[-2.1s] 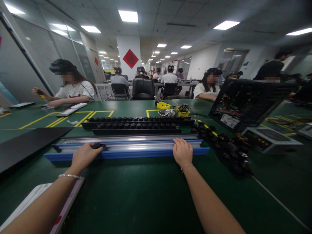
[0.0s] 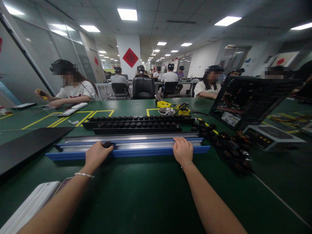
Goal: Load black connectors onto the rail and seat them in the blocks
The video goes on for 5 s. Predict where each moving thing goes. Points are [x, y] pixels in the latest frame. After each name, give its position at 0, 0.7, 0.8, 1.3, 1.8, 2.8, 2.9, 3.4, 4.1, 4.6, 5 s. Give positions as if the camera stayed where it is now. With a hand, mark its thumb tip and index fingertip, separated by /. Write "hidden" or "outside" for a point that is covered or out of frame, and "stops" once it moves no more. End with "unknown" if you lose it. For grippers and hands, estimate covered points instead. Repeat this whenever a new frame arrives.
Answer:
small black connector: [107, 144] [107, 144] [107, 144] [109, 145] [110, 145] [112, 145] [112, 146] [113, 146] [117, 145] [119, 145] [121, 145]
left hand: [113, 146]/[105, 147] [114, 146]/[105, 147] [114, 146]/[106, 147] [115, 146]/[107, 147] [115, 146]/[109, 147] [117, 146]/[110, 146] [117, 146]/[111, 146] [118, 146]/[112, 146] [121, 145]/[115, 146] [123, 145]/[117, 145] [125, 145]/[119, 145]
right hand: [176, 143]/[174, 138] [176, 143]/[173, 138] [176, 143]/[173, 138] [176, 143]/[173, 138] [176, 143]/[174, 138] [176, 143]/[174, 138] [176, 143]/[174, 138] [163, 148]/[162, 142] [162, 150]/[162, 145] [162, 149]/[165, 149] [161, 149]/[165, 149]

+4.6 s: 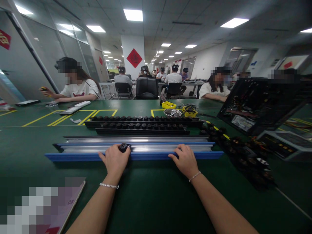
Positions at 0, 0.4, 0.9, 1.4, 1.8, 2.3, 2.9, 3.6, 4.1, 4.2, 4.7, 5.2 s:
small black connector: [123, 148] [126, 147] [128, 147] [130, 147] [136, 147] [139, 147] [140, 147] [144, 147] [145, 147] [146, 147] stops
left hand: [128, 147]/[121, 147] [129, 147]/[123, 147] [132, 147]/[126, 147] [133, 148]/[128, 147] [137, 149]/[132, 147] [139, 150]/[134, 147] [139, 150]/[136, 149] [141, 151]/[140, 149] [142, 153]/[142, 150] [142, 153]/[142, 150] [142, 153]/[144, 151] [142, 153]/[145, 151]
right hand: [170, 154]/[173, 154] [169, 154]/[173, 154] [169, 154]/[173, 153] [169, 154]/[173, 153] [169, 154]/[173, 153] [169, 154]/[173, 152] [169, 154]/[173, 152] [169, 154]/[173, 152] [169, 154]/[173, 152] [169, 154]/[172, 152] [166, 159]/[162, 149] [160, 160]/[151, 151]

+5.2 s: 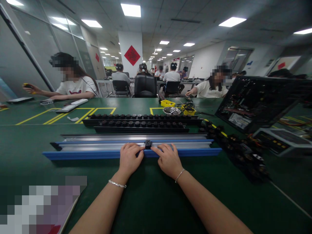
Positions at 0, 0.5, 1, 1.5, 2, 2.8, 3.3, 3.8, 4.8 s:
small black connector: [148, 144] [149, 144] [150, 144] [151, 144] [153, 144] [156, 144] [157, 144] [159, 144] [162, 144]
right hand: [160, 157]/[152, 148] [160, 157]/[152, 148] [160, 157]/[154, 148] [161, 157]/[154, 149] [163, 156]/[156, 149] [166, 155]/[158, 149] [166, 154]/[160, 149] [169, 154]/[161, 148] [172, 153]/[164, 148]

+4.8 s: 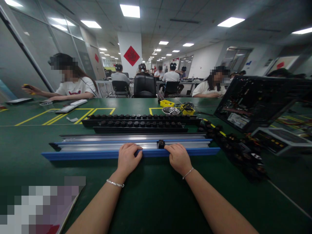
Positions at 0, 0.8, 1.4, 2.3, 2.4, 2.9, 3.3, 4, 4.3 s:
small black connector: [161, 144] [166, 144] [167, 144] [170, 143] [170, 144] [171, 144] [174, 144] [178, 144] [180, 144]
left hand: [140, 151]/[142, 150] [141, 151]/[142, 149] [140, 148]/[140, 141] stops
right hand: [171, 153]/[163, 148] [174, 151]/[168, 148] [165, 145]/[167, 142] [168, 145]/[171, 142] [169, 145]/[171, 142] [170, 145]/[172, 142] [172, 144]/[174, 142] [176, 144]/[179, 142] [179, 144]/[181, 142]

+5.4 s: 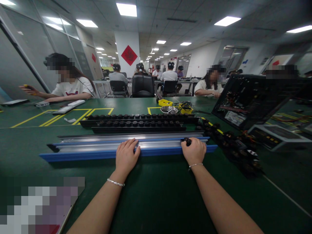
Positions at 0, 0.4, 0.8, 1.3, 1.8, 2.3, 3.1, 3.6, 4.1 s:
small black connector: [188, 142] [191, 142] [193, 141] [196, 141] [197, 141] [200, 140] [203, 141] [205, 140] [207, 140]
right hand: [186, 142]/[188, 141] [188, 142]/[190, 141] [191, 142]/[192, 141] [193, 142]/[195, 141] [195, 141]/[197, 140] [197, 141]/[198, 140] [200, 141]/[202, 140] [202, 141]/[203, 139] [204, 141]/[205, 139]

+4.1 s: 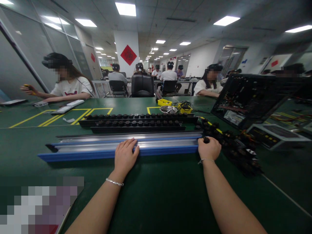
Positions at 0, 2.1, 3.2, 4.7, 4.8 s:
small black connector: [206, 140] hidden [179, 121] [159, 115] [160, 118]
blue and silver rail: [132, 148] [132, 148] [132, 148] [129, 140] [130, 137]
black rail filled with connectors: [138, 126] [138, 126] [139, 125] [131, 116] [132, 119]
left hand: [138, 146]/[138, 141] [138, 146]/[137, 141] [138, 148]/[139, 141] [141, 143]/[140, 140] [140, 139]/[140, 137]

